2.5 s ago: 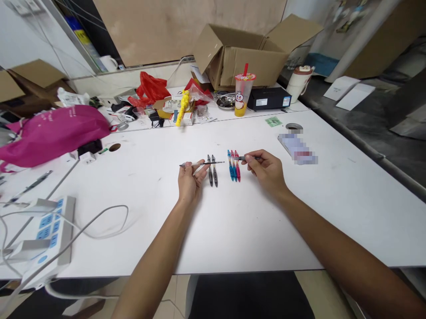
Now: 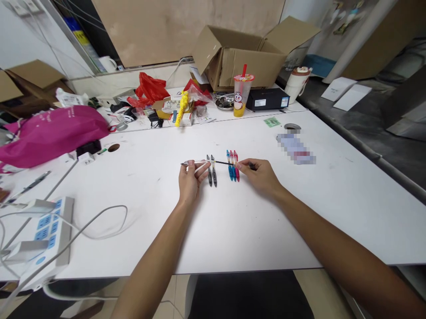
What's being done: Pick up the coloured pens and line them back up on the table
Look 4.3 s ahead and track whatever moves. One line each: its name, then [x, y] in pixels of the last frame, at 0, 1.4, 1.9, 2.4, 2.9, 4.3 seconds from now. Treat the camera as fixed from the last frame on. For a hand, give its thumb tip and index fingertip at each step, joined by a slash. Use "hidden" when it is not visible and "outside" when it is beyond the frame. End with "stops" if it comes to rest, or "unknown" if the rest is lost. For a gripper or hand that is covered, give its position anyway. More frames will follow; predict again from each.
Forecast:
black gel pen: [202, 163] [210, 167] [212, 167] [218, 170] stops
left hand: [192, 159]/[195, 164] [203, 160]/[203, 166] [204, 160]/[203, 166] [211, 163]/[209, 167] stops
right hand: [236, 164]/[236, 169] [241, 162]/[233, 167] [233, 173]/[229, 170] [231, 174]/[227, 168] [232, 171]/[231, 175] [228, 174]/[230, 181]

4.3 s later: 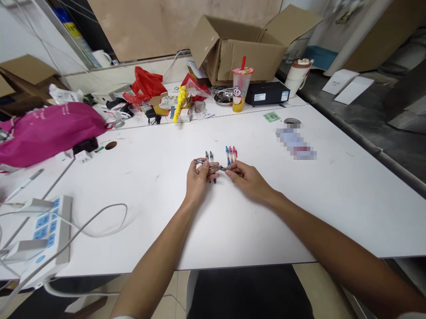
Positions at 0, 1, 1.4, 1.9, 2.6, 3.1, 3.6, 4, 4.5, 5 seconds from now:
black gel pen: [216, 166] [212, 168] [215, 175] [216, 172] [218, 166] stops
blue gel pen: [228, 160] [228, 160] [228, 160] [228, 160] [228, 160] [228, 160] [230, 164] [229, 164] [218, 158] [214, 166]
left hand: [211, 160]/[207, 162] [210, 161]/[204, 156] [211, 161]/[205, 155] [209, 160]/[202, 151] [205, 162]/[208, 161] [221, 180]/[220, 164] [221, 184]/[222, 161] [220, 184]/[222, 162] [208, 159]/[210, 157] [208, 157]/[209, 161]
right hand: [227, 171]/[229, 178] [224, 176]/[222, 188] [229, 171]/[224, 170] [221, 192]/[212, 182] [219, 182]/[216, 177] [230, 177]/[224, 166] [229, 170]/[222, 162] [232, 166]/[224, 159] [236, 169]/[225, 160] [229, 166]/[222, 174]

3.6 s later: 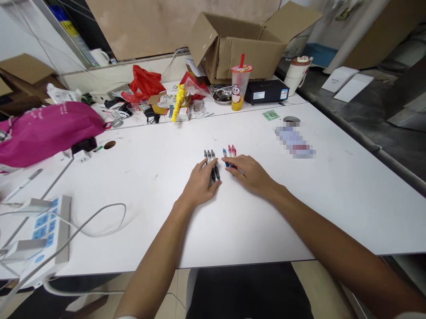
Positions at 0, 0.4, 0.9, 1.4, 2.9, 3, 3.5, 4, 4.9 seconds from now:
blue gel pen: [228, 163] [227, 163] [216, 156] [212, 165] [211, 164] [212, 163] [213, 164] [213, 164] [206, 160]
left hand: [220, 183]/[220, 160] [219, 183]/[220, 161] [206, 158]/[208, 155] [206, 156]/[208, 160] [206, 158]/[206, 161] [209, 160]/[207, 159] [208, 160]/[207, 159] [208, 158]/[207, 160] [195, 157]/[196, 161]
right hand: [227, 168]/[220, 161] [230, 165]/[222, 158] [234, 168]/[223, 158] [227, 164]/[220, 172] [227, 166]/[223, 168] [227, 165]/[225, 167] [226, 166]/[227, 165] [227, 167]/[227, 162] [236, 157]/[237, 156]

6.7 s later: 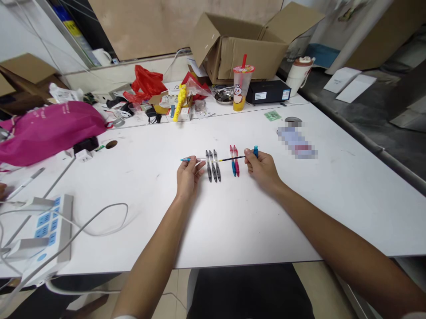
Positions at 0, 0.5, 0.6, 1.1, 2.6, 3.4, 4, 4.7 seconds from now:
blue gel pen: [197, 159] [198, 158] [200, 159] [211, 162] [219, 165] [216, 164] [216, 164] [212, 167]
left hand: [195, 157]/[195, 159] [196, 155]/[195, 157] [196, 155]/[196, 157] [211, 158]/[209, 161] [217, 163]/[214, 163] [214, 161]/[208, 162] [213, 161]/[208, 161] [213, 162]/[205, 154]
right hand: [245, 149]/[247, 164] [240, 155]/[241, 161] [239, 155]/[240, 161] [232, 163]/[233, 165] [229, 170]/[229, 171] [229, 169]/[229, 170] [228, 169]/[230, 172] [227, 174]/[226, 184]

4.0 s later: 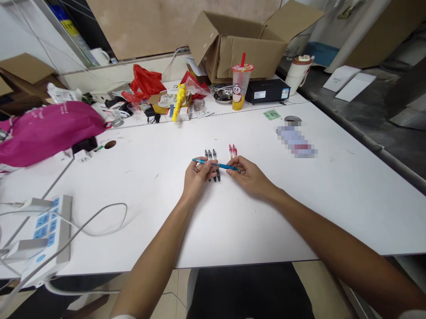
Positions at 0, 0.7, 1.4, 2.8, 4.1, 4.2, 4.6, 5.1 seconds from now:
red pen with blue grip: [232, 159] [232, 159] [232, 159] [232, 159] [216, 168] [216, 168] [213, 165] [213, 164]
left hand: [213, 161]/[207, 161] [212, 162]/[204, 154] [210, 161]/[201, 151] [200, 181]/[200, 182] [206, 155]/[211, 164] [205, 154]/[210, 163] [210, 157]/[209, 161] [210, 158]/[209, 162]
right hand: [227, 169]/[230, 172] [226, 174]/[225, 183] [222, 194]/[211, 184] [233, 171]/[228, 166] [226, 172]/[223, 176] [226, 173]/[222, 171] [228, 166]/[226, 165] [229, 166]/[227, 161]

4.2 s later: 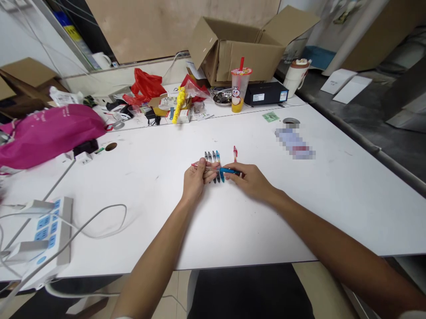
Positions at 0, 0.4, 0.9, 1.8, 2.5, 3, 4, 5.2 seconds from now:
red pen with blue grip: [216, 169] [213, 167] [213, 166] [202, 162] [207, 164] [194, 160] [207, 163] [213, 165]
left hand: [205, 156]/[210, 165] [209, 159]/[208, 163] [209, 160]/[209, 164] [191, 155]/[198, 161] [202, 156]/[203, 162] [183, 153]/[189, 159] [203, 156]/[205, 162] [208, 158]/[207, 163]
right hand: [226, 174]/[221, 173] [228, 168]/[225, 166] [228, 168]/[227, 162] [243, 153]/[244, 153] [230, 164]/[232, 169] [235, 159]/[236, 163] [230, 165]/[231, 168] [233, 167]/[227, 163]

